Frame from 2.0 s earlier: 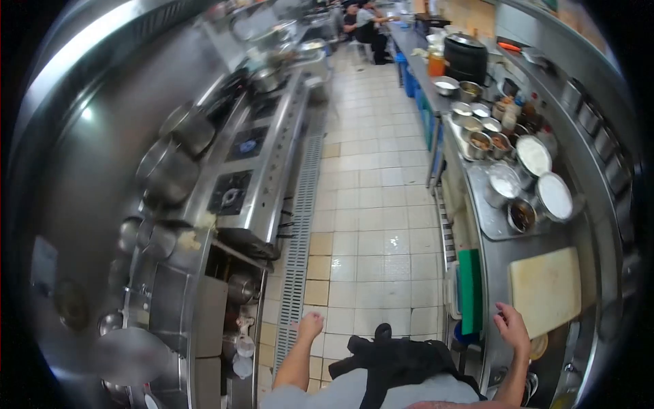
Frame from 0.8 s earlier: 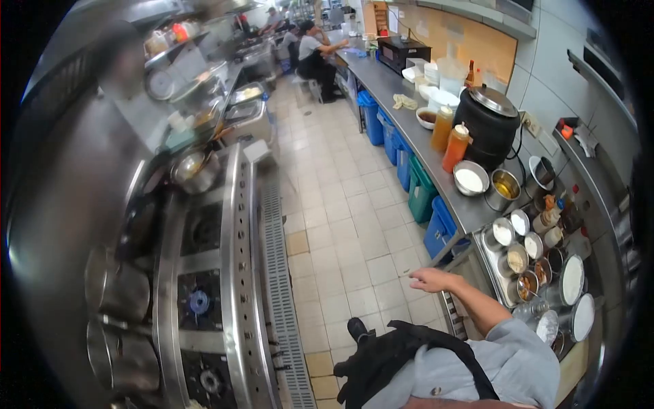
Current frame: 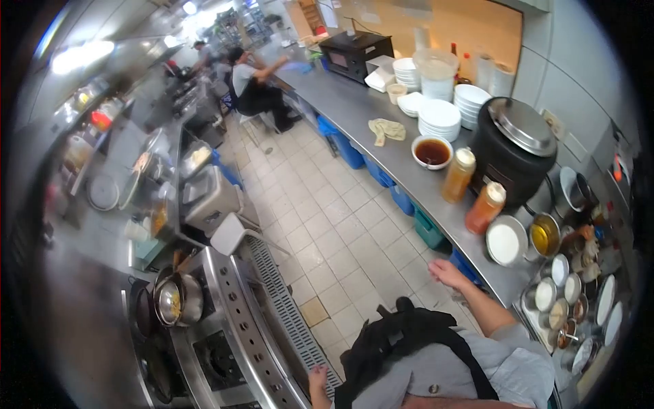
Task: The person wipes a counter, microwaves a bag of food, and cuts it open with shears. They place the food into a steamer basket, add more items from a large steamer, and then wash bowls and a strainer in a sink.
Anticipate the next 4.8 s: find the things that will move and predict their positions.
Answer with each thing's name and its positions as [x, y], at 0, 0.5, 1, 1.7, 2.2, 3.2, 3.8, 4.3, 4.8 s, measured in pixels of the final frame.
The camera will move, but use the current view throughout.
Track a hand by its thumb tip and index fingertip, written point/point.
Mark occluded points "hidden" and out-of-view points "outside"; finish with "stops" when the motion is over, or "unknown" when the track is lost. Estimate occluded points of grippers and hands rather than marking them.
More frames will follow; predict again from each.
pale green wiping cloth: [386, 130] [386, 130] [386, 130] [350, 112] [339, 93] [328, 99] [356, 83] [378, 109] [384, 119]
left hand: [324, 365]/[323, 366] [322, 331]/[321, 333] [254, 219]/[254, 221] [293, 135]/[292, 136] [339, 93]/[339, 86] [325, 96]/[328, 91] [346, 71]/[350, 68] [356, 70]/[353, 74] [351, 75]/[361, 81]
right hand: [430, 266]/[428, 270] [351, 182]/[354, 177] [355, 138]/[361, 126] [346, 114]/[345, 106] [337, 91]/[342, 84] [352, 93]/[356, 96] [356, 78]/[361, 83] [372, 93]/[382, 95] [380, 103]/[389, 107]

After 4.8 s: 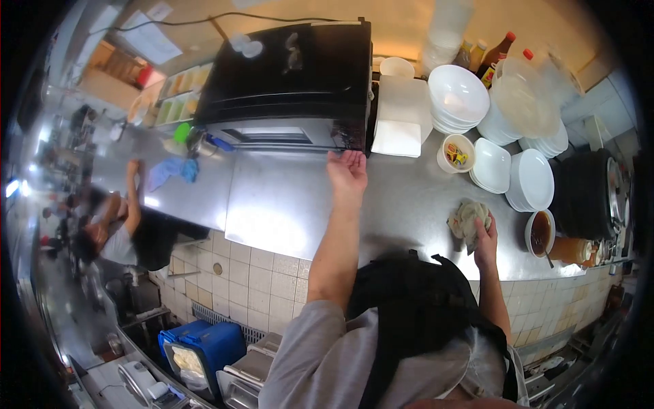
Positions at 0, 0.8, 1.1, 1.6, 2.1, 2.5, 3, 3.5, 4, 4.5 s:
black microwave door: [266, 134] [245, 156] [232, 177] [234, 180] [234, 180] [232, 181] [267, 152] [282, 134] hidden hidden
clear plastic food bag: hidden [271, 120] [271, 120] [294, 143] [312, 162] [380, 209] [380, 209] [385, 208] [443, 233] [544, 314]
left hand: [327, 153]/[350, 149] [297, 179]/[272, 174] [245, 226]/[237, 220] [283, 113]/[273, 115] [282, 143]/[287, 145] [260, 225]/[235, 218] [284, 168]/[276, 161] [369, 236]/[390, 227] [457, 246]/[470, 244] [564, 330]/[562, 327]
right hand: [479, 218]/[481, 208] [468, 235]/[474, 217] [471, 226]/[476, 211] [482, 225]/[485, 213] [475, 223]/[477, 210] [459, 225]/[458, 213] [474, 248]/[475, 237] [478, 276]/[481, 267] [490, 329]/[495, 323] [515, 370]/[517, 366]

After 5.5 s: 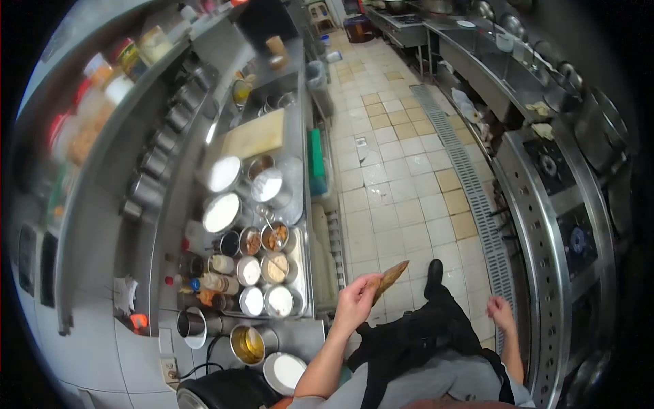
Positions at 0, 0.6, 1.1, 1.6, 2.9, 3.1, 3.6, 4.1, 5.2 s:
clear plastic food bag: [387, 280] [343, 163] [321, 108] [312, 73] [288, 64] [288, 64] [288, 64] [288, 64] [283, 52]
black-handled kitchen shears: hidden hidden [195, 61] [195, 61] [195, 61] [199, 58] [262, 43] [289, 40] [290, 40]
left hand: [375, 282]/[380, 279] [329, 137]/[332, 137] [304, 87]/[306, 88] [299, 52]/[301, 52] [211, 62]/[208, 64] [207, 54]/[204, 56] [257, 47]/[258, 46] [286, 46]/[287, 44] [276, 46]/[276, 48]
right hand: [489, 303]/[488, 301] [404, 106]/[403, 106] [393, 104]/[395, 105] [387, 83]/[389, 86] [315, 54]/[316, 56] [312, 54]/[312, 56] [288, 39]/[287, 40] [295, 43]/[293, 45] [297, 43]/[292, 41]

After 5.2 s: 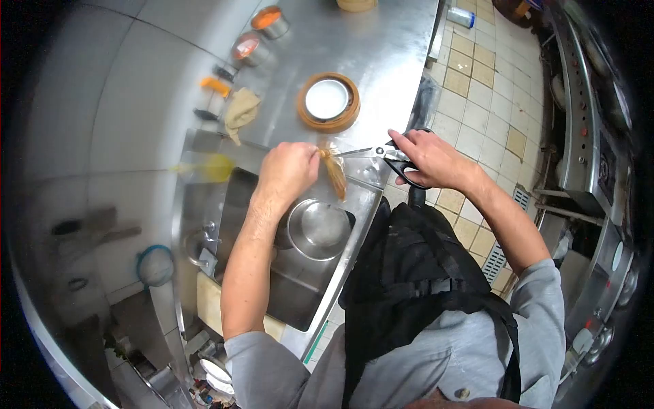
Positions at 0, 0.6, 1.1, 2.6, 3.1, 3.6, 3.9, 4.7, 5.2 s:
clear plastic food bag: [334, 174] [336, 148] [340, 154] [289, 170] [323, 147] [336, 144] [339, 147] [314, 94] [311, 95]
black-handled kitchen shears: [386, 152] [370, 151] [368, 156] [62, 213] [72, 196] stops
left hand: [315, 156]/[311, 160] [317, 147]/[329, 142] [330, 146]/[339, 139] [74, 210]/[82, 213] [116, 203]/[112, 203] [320, 158]/[313, 135] [329, 162]/[327, 140] [299, 92]/[295, 88] [291, 99]/[290, 91]
right hand: [402, 179]/[395, 132] [387, 176]/[376, 127] [383, 170]/[383, 144] [307, 203]/[296, 192] [356, 158]/[352, 141] [363, 165]/[365, 134] [362, 161]/[357, 145] [330, 96]/[332, 78] [339, 98]/[337, 88]

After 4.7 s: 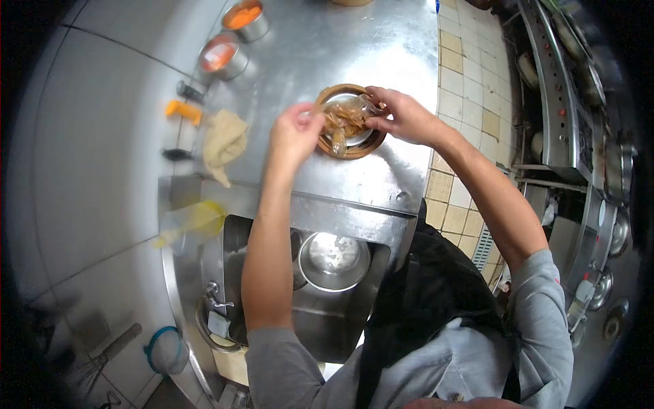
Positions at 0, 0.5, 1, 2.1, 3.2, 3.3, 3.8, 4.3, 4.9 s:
clear plastic food bag: [346, 118] [346, 119] [348, 118] [329, 121] [501, 163] [496, 166] hidden hidden hidden
brown braised chicken feet: hidden hidden [341, 135] hidden [348, 118] [348, 118] [348, 118] [348, 118] [345, 125]
left hand: [323, 115]/[310, 107] [311, 125]/[307, 113] [309, 114]/[307, 115] [311, 138]/[311, 116] [306, 177]/[289, 160] [312, 206]/[297, 191] [344, 283]/[328, 279] [327, 164]/[313, 158] [328, 133]/[318, 123]
right hand: [369, 120]/[364, 94] [382, 123]/[376, 109] [383, 114]/[381, 110] [340, 116]/[333, 107] [509, 161]/[505, 158] [501, 164]/[498, 162] [458, 122]/[453, 110] [400, 110]/[394, 100] [357, 114]/[342, 107]

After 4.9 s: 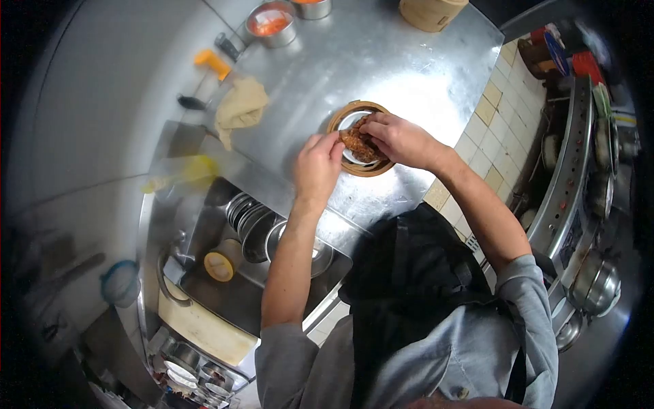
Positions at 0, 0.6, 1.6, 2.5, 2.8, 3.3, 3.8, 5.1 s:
beige wiping cloth: [240, 106] [240, 106] [240, 106] [240, 106] [261, 100] [233, 85] hidden [248, 77]
left hand: [341, 146]/[336, 134] [347, 148]/[350, 140] [334, 142]/[331, 136] [283, 111]/[270, 98] [262, 110]/[251, 98] [228, 79]/[218, 74] [279, 16]/[275, 19] [364, 142]/[363, 135]
right hand: [375, 142]/[365, 130] [395, 163]/[393, 148] [397, 130]/[395, 124] [393, 130]/[390, 124] [376, 98]/[373, 94] [310, 144]/[284, 128] [444, 137]/[436, 127] [474, 178]/[468, 169]

